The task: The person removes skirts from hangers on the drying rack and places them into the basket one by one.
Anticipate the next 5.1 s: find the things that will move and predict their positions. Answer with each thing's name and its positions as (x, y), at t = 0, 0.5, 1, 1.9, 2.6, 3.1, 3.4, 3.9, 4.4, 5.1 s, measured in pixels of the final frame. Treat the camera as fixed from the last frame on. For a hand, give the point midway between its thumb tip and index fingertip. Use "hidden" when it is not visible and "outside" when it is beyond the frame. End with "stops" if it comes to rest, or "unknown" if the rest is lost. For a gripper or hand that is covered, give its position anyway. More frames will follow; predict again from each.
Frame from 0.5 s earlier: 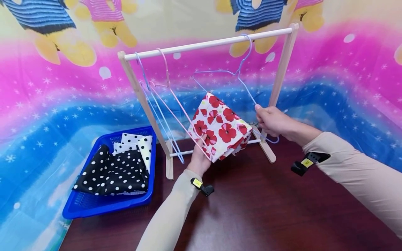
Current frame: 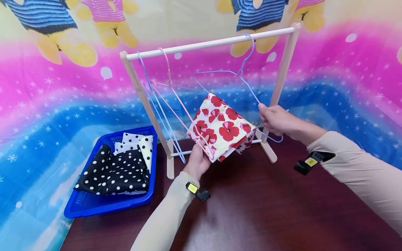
white skirt with red flowers: (222, 128) (221, 132) (221, 134) (219, 139) stops
left hand: (212, 136) (213, 139) (212, 144) (205, 150) (201, 153) (198, 155) (196, 156) (196, 160) (194, 161) (189, 159)

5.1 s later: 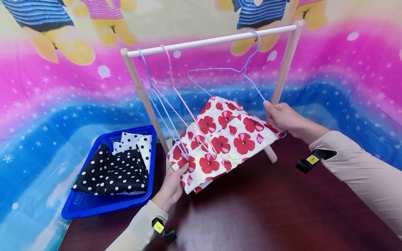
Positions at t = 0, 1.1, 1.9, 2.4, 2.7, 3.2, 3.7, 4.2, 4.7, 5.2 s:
white skirt with red flowers: (219, 142) (217, 142) (216, 142) (215, 142) (215, 142) (213, 143) (210, 143) (206, 152) (201, 170) (196, 170)
left hand: (188, 159) (183, 159) (182, 160) (180, 160) (180, 161) (177, 162) (173, 162) (170, 165) (173, 163) (167, 157)

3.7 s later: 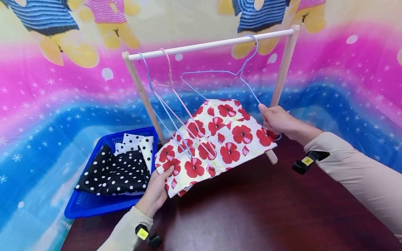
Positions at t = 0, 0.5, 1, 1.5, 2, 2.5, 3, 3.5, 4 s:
white skirt with red flowers: (211, 144) (207, 153) (202, 171) (197, 171) (191, 169) (185, 167) (175, 164) (165, 164) (156, 164)
blue wire hanger: (236, 97) (241, 95) (239, 95) (238, 96) (235, 96) (232, 97) (229, 97) (226, 97) (222, 97)
left hand: (174, 163) (171, 166) (174, 164) (169, 158) (164, 155) (159, 150) (150, 145) (140, 143) (127, 140)

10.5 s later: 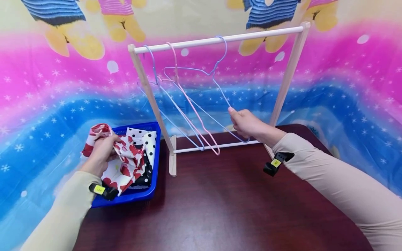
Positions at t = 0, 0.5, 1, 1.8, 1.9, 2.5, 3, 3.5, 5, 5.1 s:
blue wire hanger: (209, 98) (208, 99) (208, 98) (209, 98) (209, 98) (208, 98) (204, 99) (198, 100) (185, 102) (185, 102)
left hand: (122, 140) (131, 134) (135, 139) (131, 160) (132, 161) (139, 163) (140, 164) (140, 164) (139, 170) (139, 170)
right hand: (235, 117) (235, 117) (235, 117) (236, 117) (235, 117) (235, 117) (230, 117) (223, 118) (207, 122) (207, 122)

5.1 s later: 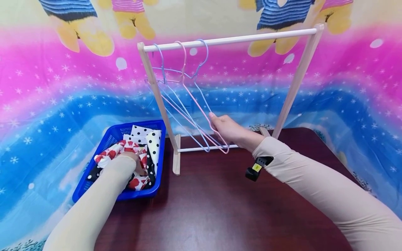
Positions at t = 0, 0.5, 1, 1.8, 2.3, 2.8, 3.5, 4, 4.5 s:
left hand: (143, 167) (145, 161) (146, 162) (145, 159) (146, 148) (152, 144) (159, 146) (161, 147) (163, 148)

